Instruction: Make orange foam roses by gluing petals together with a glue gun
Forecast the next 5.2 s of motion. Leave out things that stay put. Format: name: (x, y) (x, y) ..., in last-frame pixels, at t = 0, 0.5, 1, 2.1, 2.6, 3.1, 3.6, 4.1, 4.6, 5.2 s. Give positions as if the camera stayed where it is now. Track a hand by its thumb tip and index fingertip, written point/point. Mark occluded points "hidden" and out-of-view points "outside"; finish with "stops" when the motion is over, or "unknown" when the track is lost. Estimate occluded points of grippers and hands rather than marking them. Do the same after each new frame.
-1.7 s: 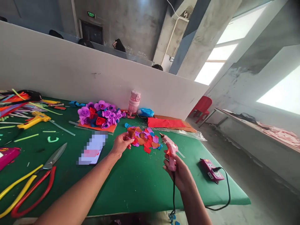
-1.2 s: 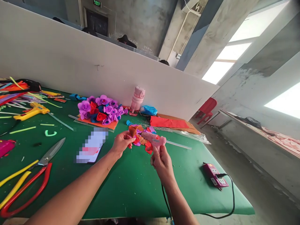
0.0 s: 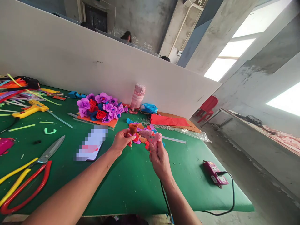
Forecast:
pink glue gun: (152, 136) (152, 136) (152, 136) (146, 139) (145, 140) (152, 138) (158, 136) (154, 133) (150, 136) (166, 134)
right hand: (151, 145)/(154, 134) (151, 145)/(153, 134) (151, 146)/(154, 134) (146, 148)/(147, 138) (145, 149)/(145, 141) unknown

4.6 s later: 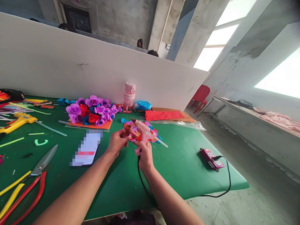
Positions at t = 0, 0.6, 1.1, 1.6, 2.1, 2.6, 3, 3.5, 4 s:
pink glue gun: (144, 133) (159, 129) (172, 151) stops
right hand: (137, 142)/(135, 140) (147, 136)/(144, 136) (177, 160)/(176, 160) (134, 136)/(137, 133) (127, 134)/(131, 132) (130, 135)/(131, 132) (132, 135)/(132, 132) (137, 131)/(136, 130) (135, 132)/(134, 133)

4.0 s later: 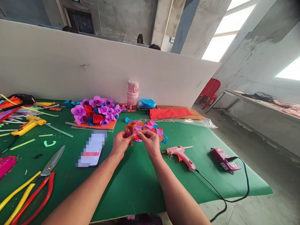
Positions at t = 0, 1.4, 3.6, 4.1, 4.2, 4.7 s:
orange foam rose: (131, 129) (131, 124) (135, 128) (135, 129) (138, 130) (129, 130)
right hand: (139, 132)/(138, 133) (134, 136)/(135, 136) (139, 131)/(137, 135) (134, 136)/(133, 137) (135, 135)/(131, 136) (137, 157)/(134, 162)

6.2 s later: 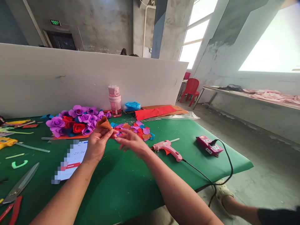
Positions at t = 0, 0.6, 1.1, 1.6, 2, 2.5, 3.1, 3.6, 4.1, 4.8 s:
pink glue gun: (166, 147) (166, 147) (166, 147) (166, 147) (166, 147) (171, 143) (144, 157) (142, 157) (142, 156) (143, 153)
orange foam rose: (104, 124) (99, 122) (113, 126) (114, 130) (127, 140) (128, 144) (130, 144) stops
orange foam petal: hidden hidden (128, 147) (122, 143) (131, 161) (129, 160) stops
left hand: (113, 130)/(111, 128) (106, 129)/(103, 129) (122, 137)/(120, 136) (122, 140)/(119, 140) (131, 157)/(127, 154) (129, 157)/(124, 155) (127, 156)/(125, 156) (128, 156)/(127, 156) (128, 157)/(126, 156) (127, 157)/(123, 156)
right hand: (117, 139)/(118, 133) (137, 132)/(137, 133) (130, 140)/(127, 142) (126, 172)/(125, 174) (175, 154)/(179, 153) (171, 156)/(173, 155) (142, 167)/(147, 172) (142, 166)/(149, 171) (142, 165)/(150, 169) (144, 162)/(152, 166)

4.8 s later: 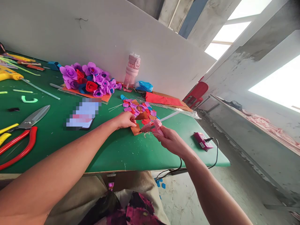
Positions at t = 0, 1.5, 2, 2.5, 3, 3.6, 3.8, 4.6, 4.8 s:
pink glue gun: (154, 126) (152, 127) (157, 127) (178, 129) (177, 131) (176, 134) stops
orange foam rose: (141, 116) (141, 116) (142, 116) (136, 107) (139, 107) (131, 98) (128, 93) (134, 96) (133, 97)
orange foam petal: (135, 129) (135, 129) (136, 128) (140, 124) (139, 127) (142, 104) (141, 103) (144, 99) (145, 97)
left hand: (135, 126)/(132, 124) (136, 126)/(132, 125) (135, 127)/(133, 125) (141, 123)/(135, 120) (142, 123)/(137, 123) (131, 104)/(131, 106) (128, 101)/(126, 102) (135, 104)/(132, 104) (134, 103)/(133, 103)
right hand: (154, 133)/(160, 138) (153, 133)/(159, 139) (156, 133)/(162, 138) (178, 130)/(177, 135) (159, 123)/(156, 127) (145, 106)/(143, 109) (144, 104)/(141, 106) (147, 103)/(141, 107) (149, 101)/(142, 104)

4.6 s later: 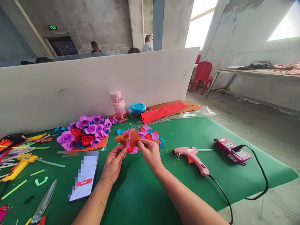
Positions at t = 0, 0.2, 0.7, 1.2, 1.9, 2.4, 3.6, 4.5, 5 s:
orange foam rose: (124, 140) (123, 142) (123, 143) (130, 147) (121, 141) (123, 143) (130, 143) stops
left hand: (126, 150)/(124, 149) (126, 149)/(126, 147) (127, 150)/(127, 149) (129, 152)/(129, 153) (127, 150)/(125, 150) (127, 151)/(127, 151) (133, 153)/(132, 153) stops
right hand: (139, 142)/(135, 148) (139, 140)/(135, 145) (138, 142)/(134, 148) (138, 142)/(134, 148) (138, 143)/(137, 150) (138, 143)/(135, 148) (136, 143)/(131, 149) (132, 150)/(127, 145) (128, 153)/(128, 147)

